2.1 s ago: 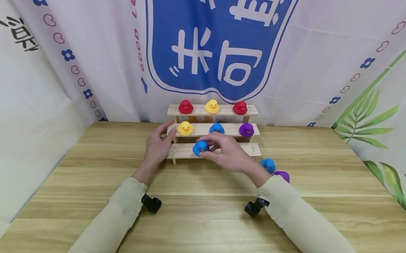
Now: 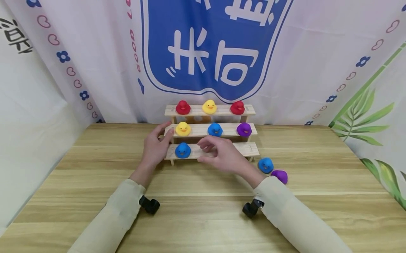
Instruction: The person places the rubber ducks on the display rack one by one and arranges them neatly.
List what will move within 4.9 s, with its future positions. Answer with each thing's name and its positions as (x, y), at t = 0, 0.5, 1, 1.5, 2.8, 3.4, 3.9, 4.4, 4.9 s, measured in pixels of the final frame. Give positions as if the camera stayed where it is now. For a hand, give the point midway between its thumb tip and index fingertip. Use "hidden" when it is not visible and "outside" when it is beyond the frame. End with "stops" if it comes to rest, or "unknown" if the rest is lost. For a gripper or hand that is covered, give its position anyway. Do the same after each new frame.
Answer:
blue rubber duck: (265, 165) (265, 165) (265, 165) (265, 165) (265, 165) (267, 158) (265, 151) (257, 150) (247, 149)
right hand: (192, 152) (213, 151) (237, 148) (254, 149) (254, 166) (257, 159) (255, 151) (249, 150) (239, 149)

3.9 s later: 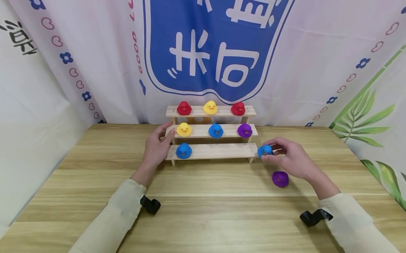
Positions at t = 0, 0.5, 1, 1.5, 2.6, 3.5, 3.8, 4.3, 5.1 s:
blue rubber duck: (265, 151) (258, 151) (247, 150) (235, 151) (225, 153) stops
right hand: (256, 152) (250, 151) (240, 149) (229, 152) (218, 153) (218, 154) (220, 153) (234, 151) (253, 160)

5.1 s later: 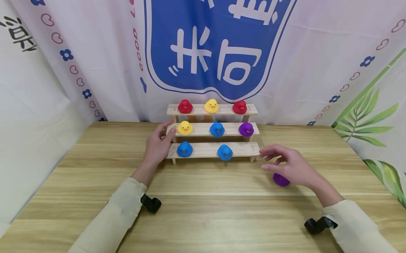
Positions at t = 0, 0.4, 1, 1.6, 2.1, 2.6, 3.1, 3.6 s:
purple rubber duck: (282, 179) (282, 179) (282, 176) (281, 176) (274, 167) (261, 161) (251, 156) (247, 151)
right hand: (255, 159) (262, 168) (269, 175) (269, 176) (263, 166) (252, 160) (244, 156) (242, 151)

